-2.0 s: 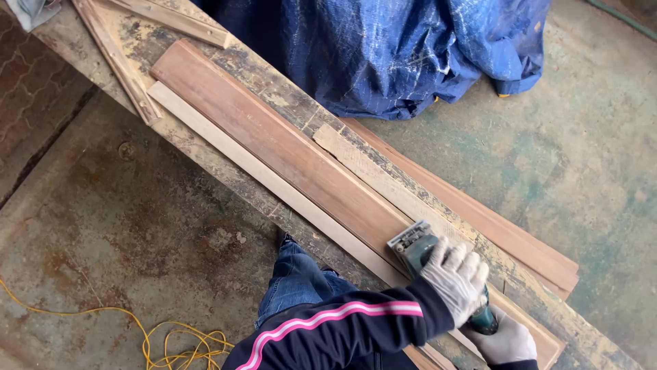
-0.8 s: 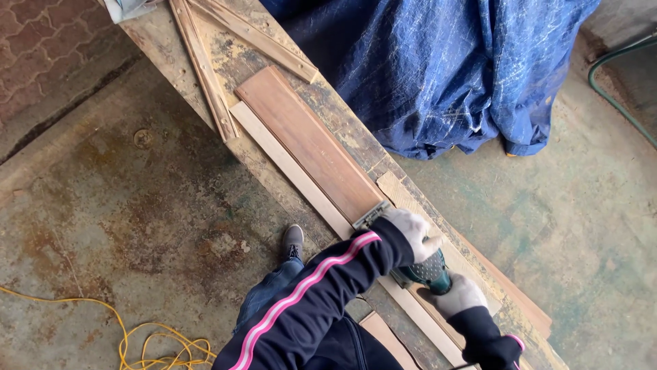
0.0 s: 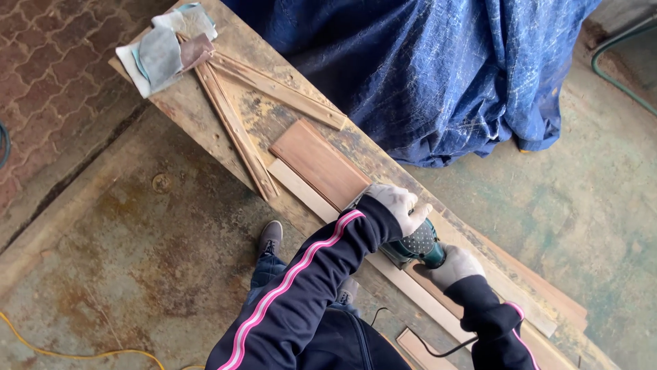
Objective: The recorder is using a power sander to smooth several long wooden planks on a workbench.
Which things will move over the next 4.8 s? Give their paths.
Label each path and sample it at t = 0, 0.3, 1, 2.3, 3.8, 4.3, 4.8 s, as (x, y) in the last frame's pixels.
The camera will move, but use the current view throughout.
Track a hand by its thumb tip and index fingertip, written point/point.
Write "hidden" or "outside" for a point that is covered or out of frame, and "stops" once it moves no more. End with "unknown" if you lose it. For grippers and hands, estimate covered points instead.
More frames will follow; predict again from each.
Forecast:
teal electric power sander: (409, 238) (387, 209) (330, 143) (426, 244) (334, 166) (402, 219) (466, 275)
left hand: (427, 206)/(408, 209) (402, 171)/(384, 178) (340, 100)/(329, 113) (448, 215)/(432, 216) (346, 126)/(332, 138) (418, 183)/(398, 190) (488, 245)/(469, 246)
right hand: (415, 269)/(427, 257) (394, 239)/(409, 231) (341, 177)/(357, 168) (430, 277)/(448, 265) (346, 195)/(364, 189) (407, 250)/(418, 233) (467, 306)/(479, 291)

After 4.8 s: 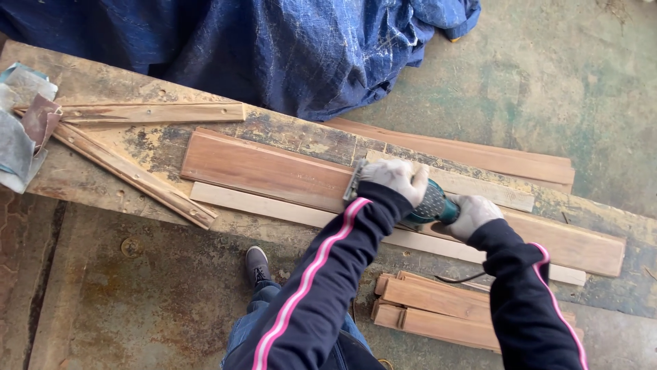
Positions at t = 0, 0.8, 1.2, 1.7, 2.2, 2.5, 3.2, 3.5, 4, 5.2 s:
teal electric power sander: (421, 202) (404, 204) (353, 193) (297, 176) (223, 167) (190, 157) (301, 183) (374, 207) (420, 222) (278, 189)
left hand: (424, 167)/(410, 175) (408, 174)/(392, 182) (351, 158)/(338, 165) (284, 139)/(276, 150) (204, 128)/(199, 142) (164, 113)/(165, 128) (288, 141)/(279, 151) (373, 170)/(362, 178) (425, 192)/(409, 197) (264, 153)/(258, 164)
right hand: (434, 229)/(442, 209) (414, 231)/(426, 210) (366, 217)/(380, 194) (319, 199)/(328, 177) (241, 189)/(256, 163) (209, 181)/(223, 154) (319, 208)/(331, 183) (384, 231)/(398, 212) (430, 247)/(443, 230) (295, 214)/(311, 189)

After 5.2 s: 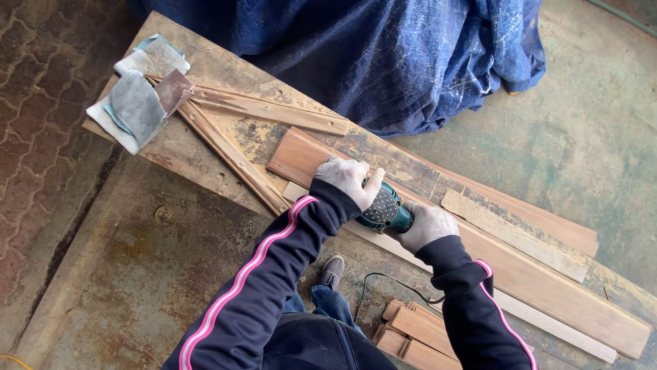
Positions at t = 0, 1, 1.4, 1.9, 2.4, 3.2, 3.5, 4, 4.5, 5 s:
teal electric power sander: (376, 206) (289, 152) (355, 172) (462, 227) (476, 240) (401, 190) (365, 172) (304, 144) (303, 140) (412, 194)
left hand: (381, 172)/(364, 178) (285, 106)/(275, 121) (356, 125)/(346, 136) (478, 190)/(456, 195) (496, 210)/(472, 213) (406, 151)/(389, 159) (366, 128)/(352, 139) (297, 97)/(289, 112) (295, 92)/(286, 109) (420, 150)/(403, 160)
right hand: (385, 232)/(400, 211) (303, 180)/(320, 161) (366, 200)/(383, 182) (469, 253)/(480, 241) (480, 267)/(492, 259) (409, 214)/(419, 199) (374, 196)/(389, 180) (320, 170)/(334, 149) (320, 167)/(334, 145) (418, 219)/(431, 205)

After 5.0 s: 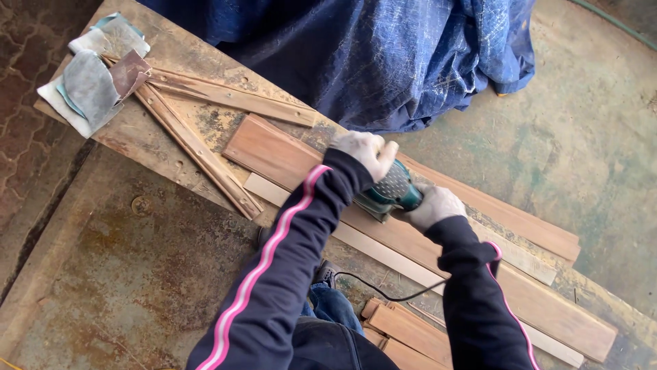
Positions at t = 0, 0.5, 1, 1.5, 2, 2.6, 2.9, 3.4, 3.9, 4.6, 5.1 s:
teal electric power sander: (386, 187) (467, 248) (445, 246) (390, 215) (334, 180) (266, 134) (298, 153) (406, 206) (462, 253) (397, 237) (333, 209)
left hand: (394, 141)/(378, 152) (490, 218)/(468, 221) (466, 216)/(448, 218) (401, 177)/(384, 184) (334, 136)/(322, 144) (255, 81)/(251, 96) (291, 102)/(283, 115) (414, 166)/(395, 172) (482, 226)/(463, 227) (409, 207)/(391, 209) (334, 173)/(320, 179)
right hand: (391, 213)/(406, 200) (469, 276)/(483, 269) (445, 272)/(459, 260) (393, 240)/(410, 224) (340, 204)/(357, 186) (282, 161)/(299, 142) (310, 179)/(327, 161) (408, 231)/(423, 218) (464, 281)/(479, 273) (400, 262)/(417, 249) (339, 233)/(359, 218)

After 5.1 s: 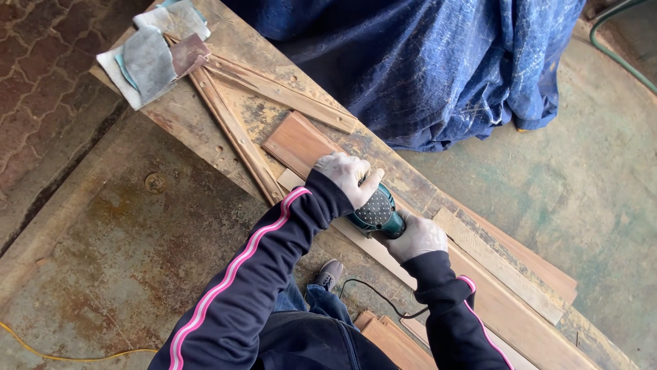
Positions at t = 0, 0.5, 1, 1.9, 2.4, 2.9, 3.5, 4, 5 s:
teal electric power sander: (371, 209) (315, 157) (317, 157) (441, 263) (387, 222) (319, 164) (341, 181) (427, 242) (374, 191)
left hand: (381, 173)/(363, 178) (323, 112)/(306, 124) (322, 107)/(307, 121) (463, 239)/(442, 238) (398, 192)/(381, 194) (322, 117)/(311, 127) (345, 135)/(330, 147) (445, 208)/(423, 213) (382, 147)/(365, 159)
right hand: (372, 234)/(391, 222) (319, 185)/(342, 168) (322, 184)/(342, 166) (444, 289)/(461, 273) (390, 249)/(408, 230) (322, 189)/(344, 169) (347, 206)/(366, 185) (430, 270)/(446, 259) (381, 218)/(397, 204)

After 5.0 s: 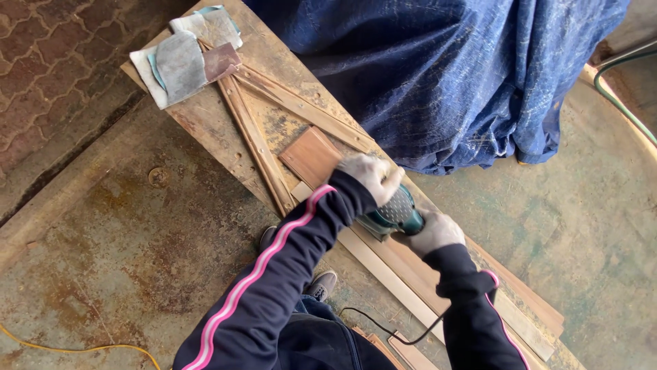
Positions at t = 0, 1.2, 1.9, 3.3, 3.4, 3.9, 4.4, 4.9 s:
teal electric power sander: (388, 209) (415, 226) (497, 302) (372, 193) (360, 180) (332, 153) (406, 236) (417, 255)
left hand: (403, 168)/(383, 177) (436, 186)/(416, 191) (532, 282)/(508, 277) (390, 152)/(374, 158) (376, 138)/(358, 145) (343, 104)/(329, 115) (426, 201)/(404, 205) (437, 227)/(416, 225)
right hand: (392, 236)/(407, 223) (416, 253)/(428, 241) (491, 332)/(507, 329) (374, 219)/(390, 204) (362, 206)/(378, 191) (338, 183)/(356, 168) (407, 262)/(424, 243) (416, 279)/(434, 261)

